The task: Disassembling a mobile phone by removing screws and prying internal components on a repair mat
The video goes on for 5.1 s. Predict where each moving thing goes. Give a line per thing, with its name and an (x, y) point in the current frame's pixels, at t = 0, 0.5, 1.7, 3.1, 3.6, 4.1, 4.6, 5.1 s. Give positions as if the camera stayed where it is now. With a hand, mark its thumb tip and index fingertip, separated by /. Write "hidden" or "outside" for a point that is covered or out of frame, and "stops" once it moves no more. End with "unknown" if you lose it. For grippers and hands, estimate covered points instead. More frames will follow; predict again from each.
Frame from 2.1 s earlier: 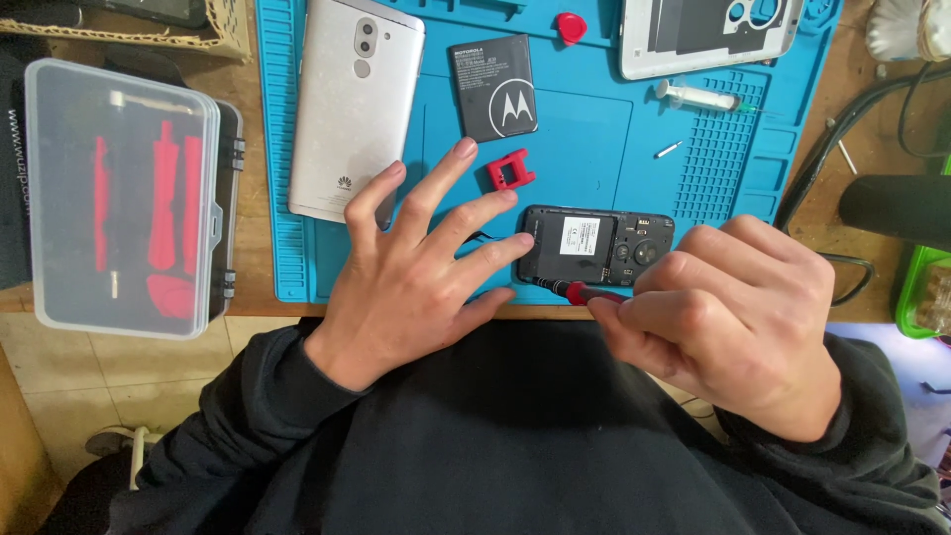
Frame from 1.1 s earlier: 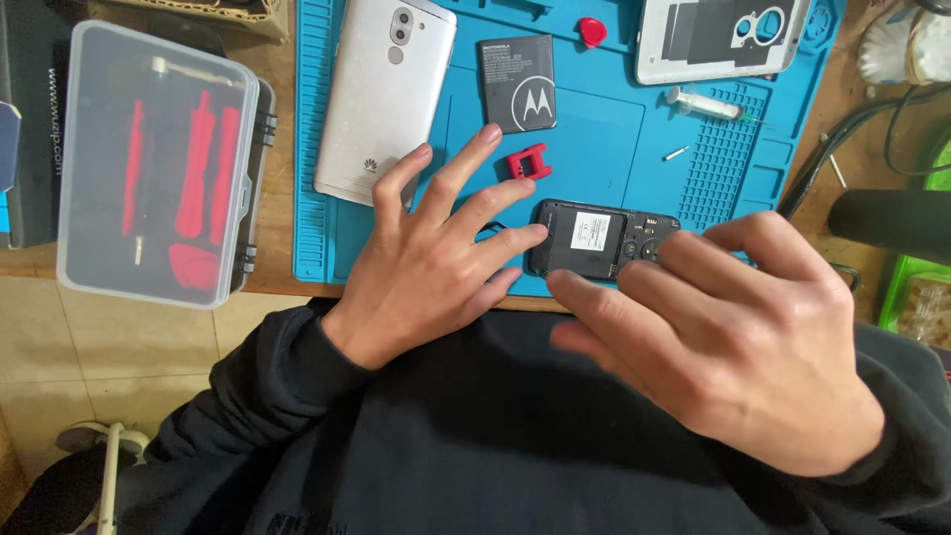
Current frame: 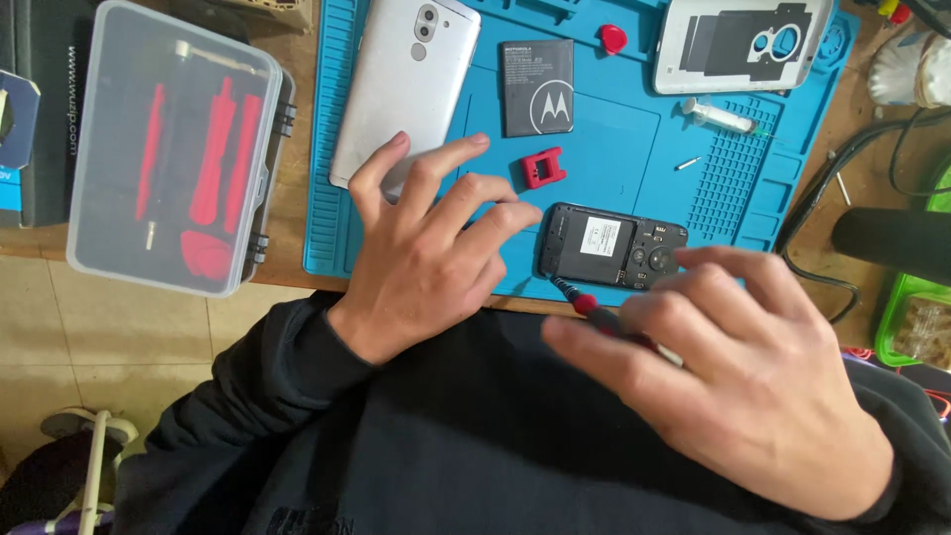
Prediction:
red and black precision screwdriver: (602, 317) (610, 309) (624, 296) (727, 275) (751, 284) (741, 283) stops
black tweezers: hidden hidden hidden (511, 255) (530, 263) stops
left hand: (472, 218)/(525, 216) (480, 216)/(519, 218) (513, 226)/(525, 228) (529, 242)/(515, 255) (596, 278)/(584, 259) stops
right hand: (587, 344)/(559, 323) (613, 339)/(595, 326) (619, 320)/(645, 289) (801, 274)/(774, 258) (833, 283)/(807, 273) (824, 292)/(804, 273) stops

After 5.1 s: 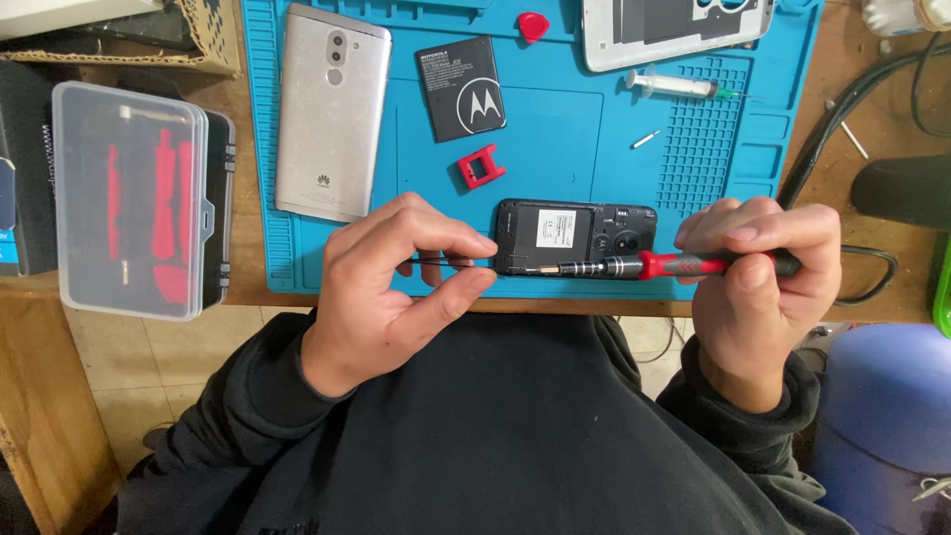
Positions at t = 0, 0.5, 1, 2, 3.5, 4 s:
right hand: (753, 265)/(745, 246) (755, 262)/(746, 246) (756, 268)/(748, 249) (747, 280)/(756, 266) (748, 279)/(755, 264) (739, 266)/(743, 254)

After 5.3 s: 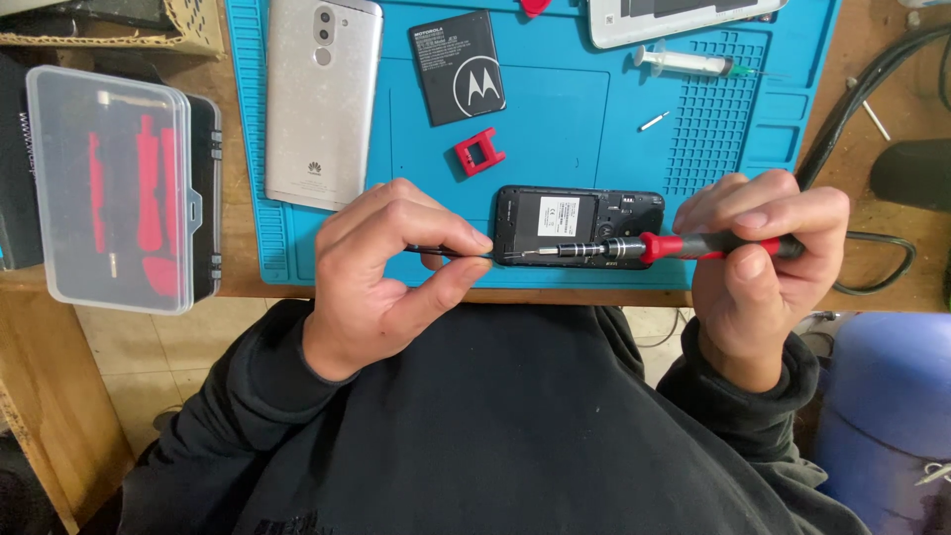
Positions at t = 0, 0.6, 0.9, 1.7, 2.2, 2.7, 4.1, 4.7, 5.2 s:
red and black precision screwdriver: (672, 247) (697, 210) (699, 206) (802, 164) (788, 163) (773, 167) (772, 166) (791, 188) (861, 273)
black tweezers: (449, 251) (419, 169) (419, 168) (436, 222) (427, 217) hidden hidden hidden hidden
narrow black plastic phone cover piece: (505, 223) (505, 223) (505, 223) (505, 223) (505, 223) (510, 216) (579, 167) stops
small metal screwdriver bit: (542, 251) (575, 195) (579, 190) (714, 93) (694, 96) (676, 103) (672, 102) (652, 165) (693, 239)
left hand: (484, 256)/(477, 247) (434, 145)/(424, 160) (438, 150)/(426, 155) (455, 212)/(438, 204) (482, 258)/(472, 211) (501, 200)/(502, 237) (586, 134)/(602, 149) (518, 266)/(510, 186) (535, 255)/(501, 191)
right hand: (746, 246)/(751, 233) (762, 213)/(766, 204) (762, 211)/(768, 202) (844, 200)/(874, 175) (830, 197)/(860, 172) (823, 197)/(849, 175) (821, 194)/(849, 172) (832, 200)/(904, 186) (902, 300)/outside

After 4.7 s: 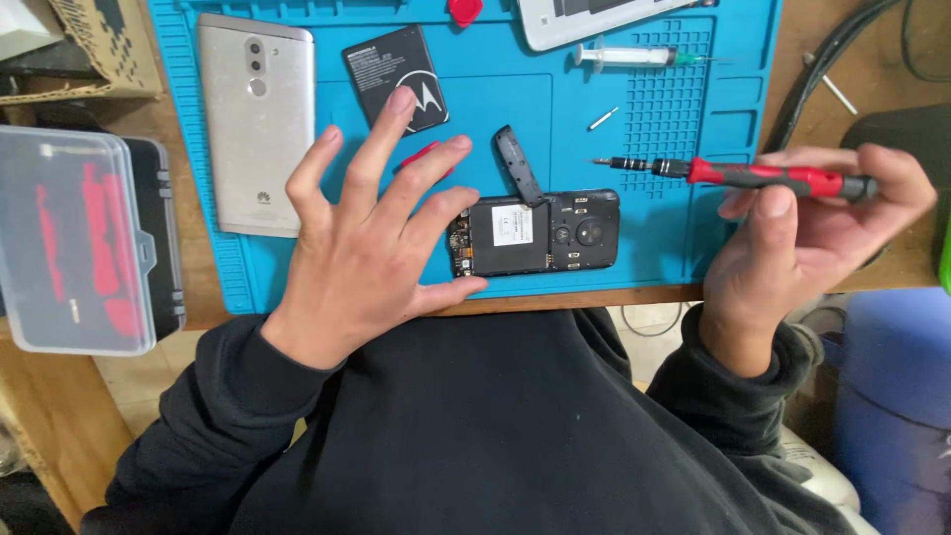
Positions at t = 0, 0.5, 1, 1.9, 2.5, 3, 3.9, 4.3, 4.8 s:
red and black precision screwdriver: (743, 175) (827, 256) (808, 238) (799, 239) (794, 235) (797, 254) (758, 210) (756, 204) (687, 247)
narrow black plastic phone cover piece: (519, 166) (519, 166) (519, 166) (523, 157) (542, 153) (520, 151) stops
small metal screwdriver bit: (603, 162) (657, 232) (650, 217) (648, 224) (643, 220) (648, 231) (621, 195) (619, 192) (612, 194)
left hand: (482, 274)/(460, 196) (494, 263)/(451, 202) (509, 299)/(472, 205) (504, 157)/(518, 160) (527, 136)/(542, 153) (541, 287)/(551, 200) (531, 276)/(529, 225) (534, 273)/(524, 227) (534, 267)/(523, 231)
right hand: (784, 185)/(855, 164) (872, 280)/outside (832, 258)/outside (830, 255)/(933, 244) (823, 258)/(938, 236) (831, 278)/(941, 258) (752, 213)/(886, 197) (754, 211)/(885, 199) (672, 262)/(722, 254)

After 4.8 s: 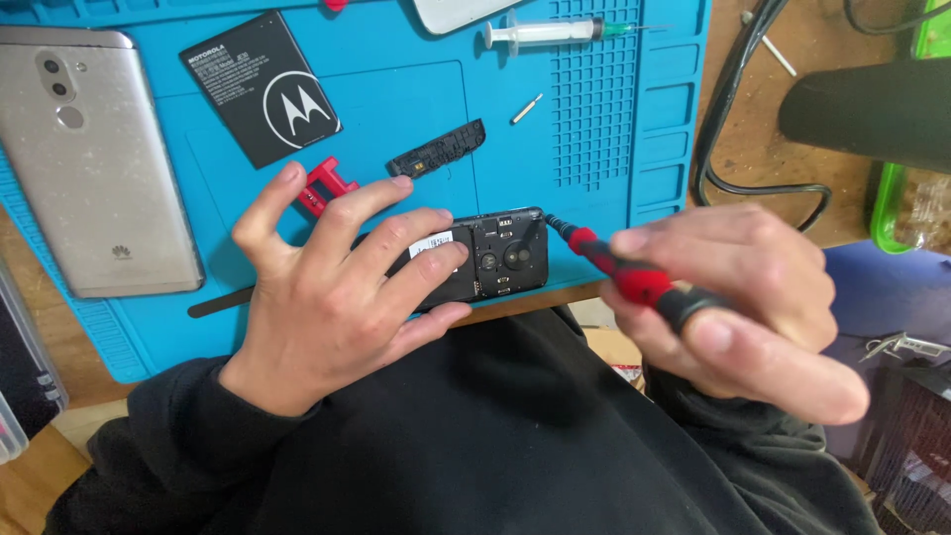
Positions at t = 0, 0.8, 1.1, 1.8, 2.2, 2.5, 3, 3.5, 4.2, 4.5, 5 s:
red and black precision screwdriver: (627, 273) (649, 264) (622, 254) (611, 254) (610, 255) (610, 246) (583, 261) (634, 263) (732, 225) (696, 214) (713, 238)
small metal screwdriver bit: (541, 215) (546, 219) (543, 222) (532, 225) (530, 226) (533, 224) (530, 225) (542, 226) (539, 217) (530, 225) (509, 242)
left hand: (468, 286)/(450, 252) (467, 293)/(447, 253) (465, 296)/(448, 256) (457, 300)/(441, 256) (455, 295)/(433, 259) (455, 300)/(439, 259) (457, 288)/(437, 257) (458, 300)/(443, 261) (487, 286)/(457, 234) (540, 228)/(541, 200) (510, 234)/(503, 222)
right hand: (612, 290)/(664, 283) (671, 284)/(720, 307) (637, 262)/(677, 254) (628, 240)/(612, 187) (630, 241)/(594, 164) (612, 229)/(617, 176) (589, 245)/(578, 203) (673, 264)/(645, 221) (787, 253)/(786, 235) (756, 219)/(756, 214) (802, 251)/(789, 236)

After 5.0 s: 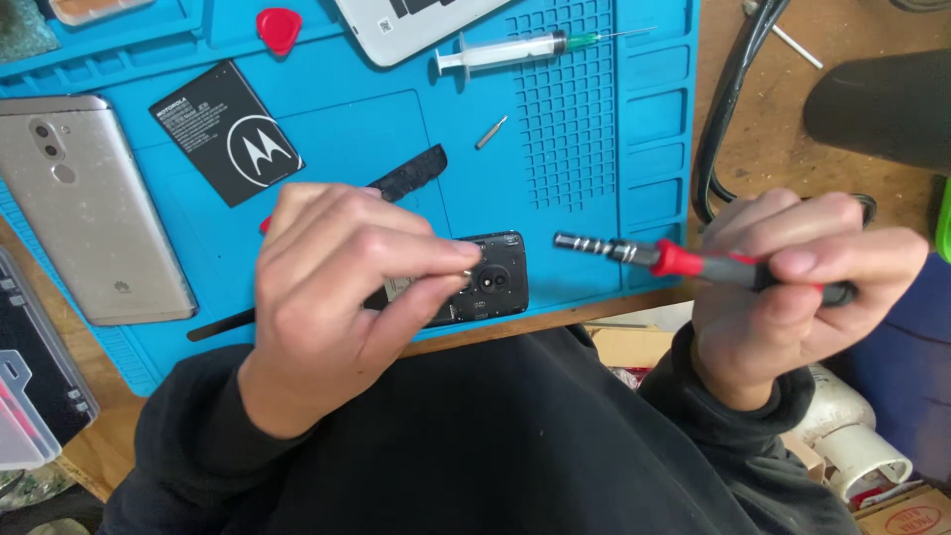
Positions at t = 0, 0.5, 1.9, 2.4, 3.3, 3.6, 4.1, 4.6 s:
red and black precision screwdriver: (706, 266) (652, 309) (700, 297) (661, 275) (635, 268) (550, 262) (513, 265) (517, 263)
small metal screwdriver bit: (467, 276) (487, 302) (531, 266) (514, 255) (503, 264) (434, 259) (409, 261) (404, 255)
left hand: (463, 270)/(461, 255) (501, 300)/(471, 281) (386, 332)/(338, 268) (378, 332)/(323, 262) (379, 338)/(339, 257) (363, 320)/(331, 266) (388, 377)/(319, 341) (359, 346)/(293, 285)
right hand: (802, 290)/(799, 264) (734, 325)/(734, 298) (756, 309)/(786, 288) (702, 283)/(727, 261) (712, 266)/(717, 243) (615, 258)/(605, 246) (573, 255)/(557, 247) (579, 258)/(567, 254)

